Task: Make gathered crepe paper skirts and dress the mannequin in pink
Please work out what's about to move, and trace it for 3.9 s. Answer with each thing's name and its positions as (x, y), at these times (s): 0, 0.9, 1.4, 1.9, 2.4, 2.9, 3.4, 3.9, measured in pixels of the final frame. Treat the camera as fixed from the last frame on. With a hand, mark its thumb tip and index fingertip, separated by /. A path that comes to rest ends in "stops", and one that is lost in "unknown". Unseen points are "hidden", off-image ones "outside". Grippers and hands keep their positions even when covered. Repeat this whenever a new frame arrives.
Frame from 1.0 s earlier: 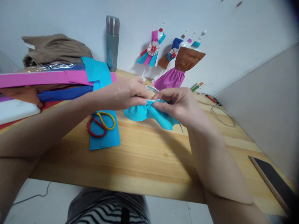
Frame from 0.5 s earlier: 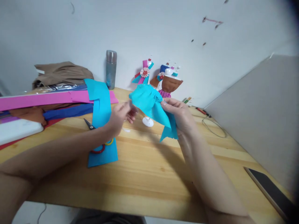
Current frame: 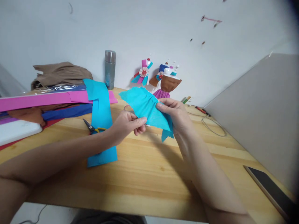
gathered turquoise crepe paper skirt: (149, 111) (149, 125) (138, 133) (138, 134) (138, 133) (137, 129) (137, 126) (139, 126)
left hand: (151, 121)/(144, 130) (142, 117)/(140, 124) unknown
right hand: (154, 105)/(155, 105) (148, 114)/(150, 113) (141, 122)/(141, 125) (139, 123)/(142, 126) (140, 122)/(140, 123) (142, 119)/(140, 113) (144, 117)/(145, 117) (144, 118)/(148, 122)

